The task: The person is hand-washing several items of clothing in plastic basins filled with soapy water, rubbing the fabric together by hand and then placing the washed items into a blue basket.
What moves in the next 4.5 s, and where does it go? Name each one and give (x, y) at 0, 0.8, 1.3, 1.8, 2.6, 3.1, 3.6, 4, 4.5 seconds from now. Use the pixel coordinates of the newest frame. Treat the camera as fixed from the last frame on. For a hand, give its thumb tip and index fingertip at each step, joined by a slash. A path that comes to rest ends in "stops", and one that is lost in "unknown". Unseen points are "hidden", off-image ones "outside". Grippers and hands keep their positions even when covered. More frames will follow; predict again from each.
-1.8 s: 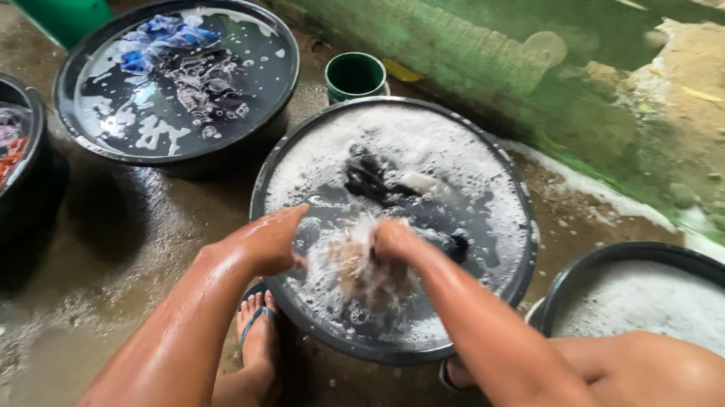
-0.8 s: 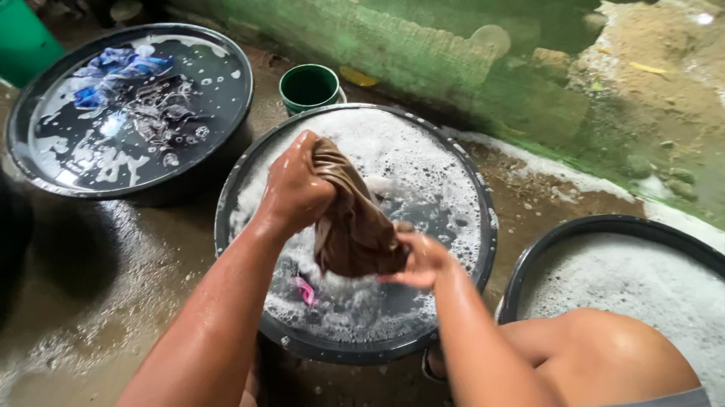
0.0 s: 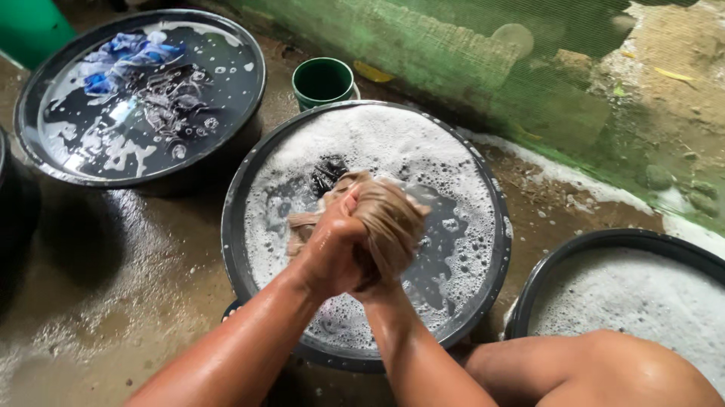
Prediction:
brown garment: (379, 220) (350, 213) (344, 171) (332, 247) (363, 192) (280, 94) (181, 90) stops
pink, black and white patterned garment: (330, 308) (330, 308) (330, 308) (330, 308) (330, 308) (330, 308) (369, 304) (381, 302) (406, 205)
left hand: (379, 229)/(398, 193) (294, 162)/(352, 164) (277, 149)/(256, 107) (359, 188)/(364, 196) (329, 192)/(350, 221) (301, 189)/(250, 169) (313, 221)/(280, 176) (322, 277)/(322, 223) (367, 291)/(381, 261)
right hand: (392, 208)/(345, 200) (382, 204)/(323, 192) (402, 153)/(378, 137) (320, 273)/(322, 250) (389, 167)/(368, 159) (334, 86)/(304, 86) (352, 297)/(341, 276) (388, 286)/(372, 286) (453, 156)/(427, 118)

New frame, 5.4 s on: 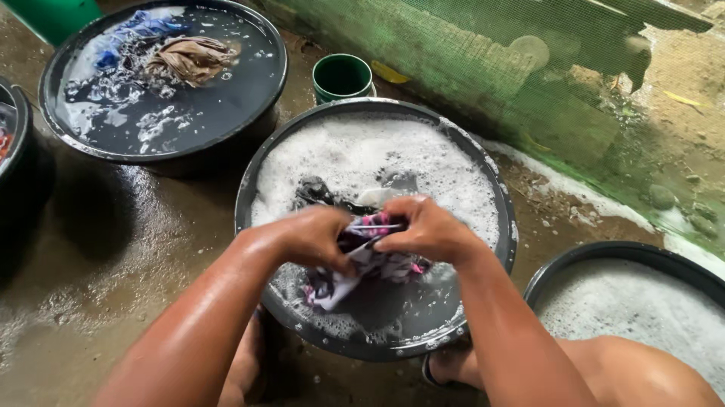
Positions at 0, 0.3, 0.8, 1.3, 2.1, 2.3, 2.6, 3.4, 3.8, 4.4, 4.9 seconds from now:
pink, black and white patterned garment: (365, 254) (352, 271) (362, 249) (378, 277) (369, 239) (376, 259) (374, 259) (375, 254) (374, 305) (341, 153) (381, 268)
left hand: (346, 275)/(348, 255) (285, 270)/(277, 253) (334, 222)/(317, 216) (346, 274)/(348, 263) (330, 227)/(335, 233) (367, 264)/(358, 265) (367, 259)/(361, 259) (376, 275)/(371, 259) (359, 300)/(359, 289) (417, 183)/(403, 128) (369, 270)/(378, 231)
right hand: (381, 251)/(377, 238) (402, 269)/(423, 266) (400, 239)/(417, 233) (386, 270)/(393, 256) (406, 208)/(430, 205) (377, 253)/(390, 228) (382, 246)/(391, 242) (387, 255)/(393, 241) (413, 289)/(413, 285) (423, 195)/(416, 141) (403, 299)/(402, 291)

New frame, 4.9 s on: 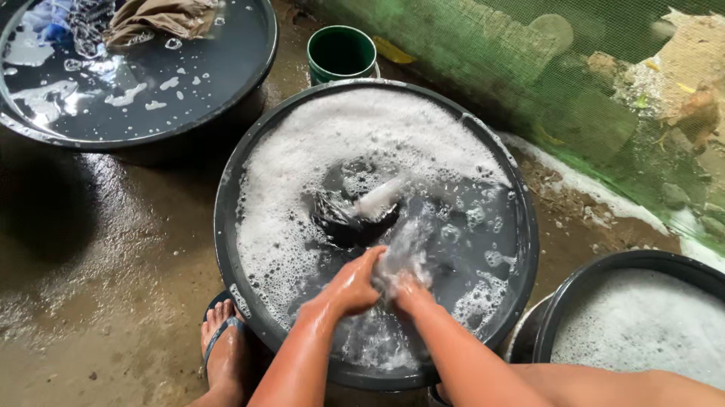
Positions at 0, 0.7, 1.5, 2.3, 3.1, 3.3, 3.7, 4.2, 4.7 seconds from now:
pink, black and white patterned garment: (391, 296) (455, 172) (379, 211) (376, 201) (352, 267) (353, 228) (224, 11) (191, 24) (191, 24)
black pants: (353, 218) (353, 218) (353, 218) (353, 218) (353, 218) (353, 218) (362, 235) (368, 247) (370, 299)
left hand: (371, 288)/(383, 243) (390, 192)/(370, 161) (355, 206)/(344, 155) (342, 179)/(358, 152) (340, 215)/(367, 238) (283, 199)/(326, 216) (277, 178)/(325, 169) (363, 249)/(346, 216) (334, 251)/(351, 270)
right hand: (404, 312)/(402, 302) (554, 189)/(534, 142) (414, 206)/(373, 192) (416, 193)/(380, 182) (348, 252)/(349, 240) (401, 188)/(387, 185) (339, 38)/(318, 49) (385, 290)/(384, 273) (381, 293)/(392, 275)

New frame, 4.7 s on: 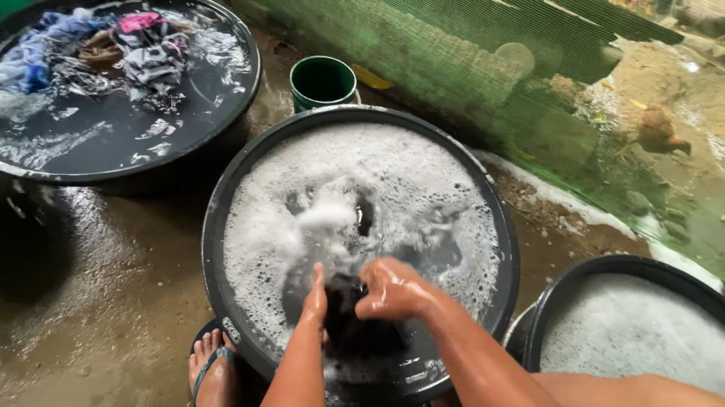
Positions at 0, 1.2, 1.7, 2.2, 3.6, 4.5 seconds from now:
black pants: (357, 317) (410, 283) (414, 265) (376, 332) (412, 317) (373, 339)
left hand: (317, 268)/(335, 286) (389, 305)/(381, 298) (376, 298)/(357, 249) (333, 349)/(314, 312) (304, 254)/(286, 230) (344, 320)/(341, 312)
right hand: (367, 309)/(377, 290) (419, 247)/(409, 240) (401, 282)/(413, 247) (424, 296)/(429, 279) (485, 222)/(486, 206) (389, 302)/(387, 300)

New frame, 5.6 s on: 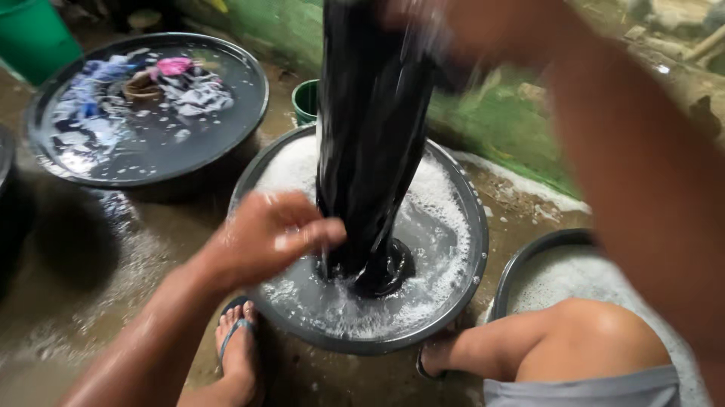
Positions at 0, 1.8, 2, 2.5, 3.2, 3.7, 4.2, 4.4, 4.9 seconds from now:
black pants: (368, 141) (368, 128) (404, 147) (372, 121) (374, 120) (341, 118) (355, 132) (352, 137) (312, 200)
left hand: (342, 235)/(326, 236) (332, 134)/(332, 126) (338, 117)/(312, 61) (371, 121)/(363, 6) (304, 123)/(350, 120) (285, 75)/(315, 68) (314, 88)/(338, 91) (314, 107)/(345, 113) (337, 174)/(344, 172)
right hand: (406, 57)/(406, 10) (490, 80)/(508, 19) (491, 100)/(513, 47) (298, 197)/(339, 166) (402, 83)/(388, 67) (373, 138)/(364, 126) (398, 105)/(377, 107) (379, 110)/(382, 103) (316, 198)/(322, 178)

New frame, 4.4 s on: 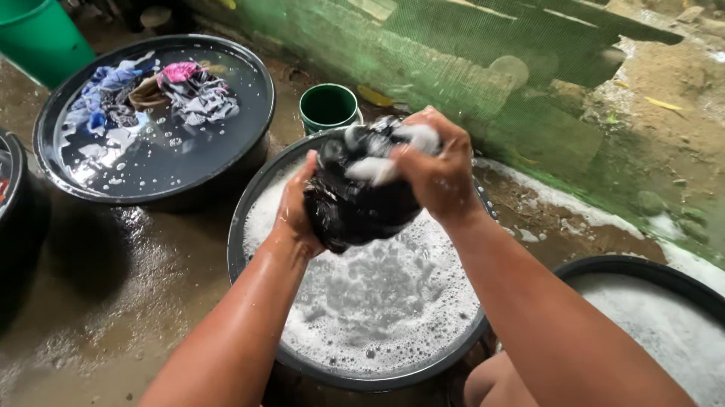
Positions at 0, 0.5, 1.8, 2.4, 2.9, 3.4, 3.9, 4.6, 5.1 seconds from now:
black pants: (365, 187) (320, 267) (354, 187) (311, 193) (305, 203) (239, 121) hidden hidden hidden
left hand: (317, 151)/(355, 153) (348, 217)/(356, 213) (277, 167)/(334, 163) (229, 172)/(269, 160) (228, 181)/(276, 186) (222, 160)/(197, 149) (352, 197)/(354, 183) outside outside
right hand: (398, 154)/(401, 145) (323, 292)/(331, 266) (409, 162)/(414, 155) (358, 183)/(352, 177) (360, 179)/(341, 177) (320, 103)/(285, 107) (429, 204)/(424, 195) outside outside

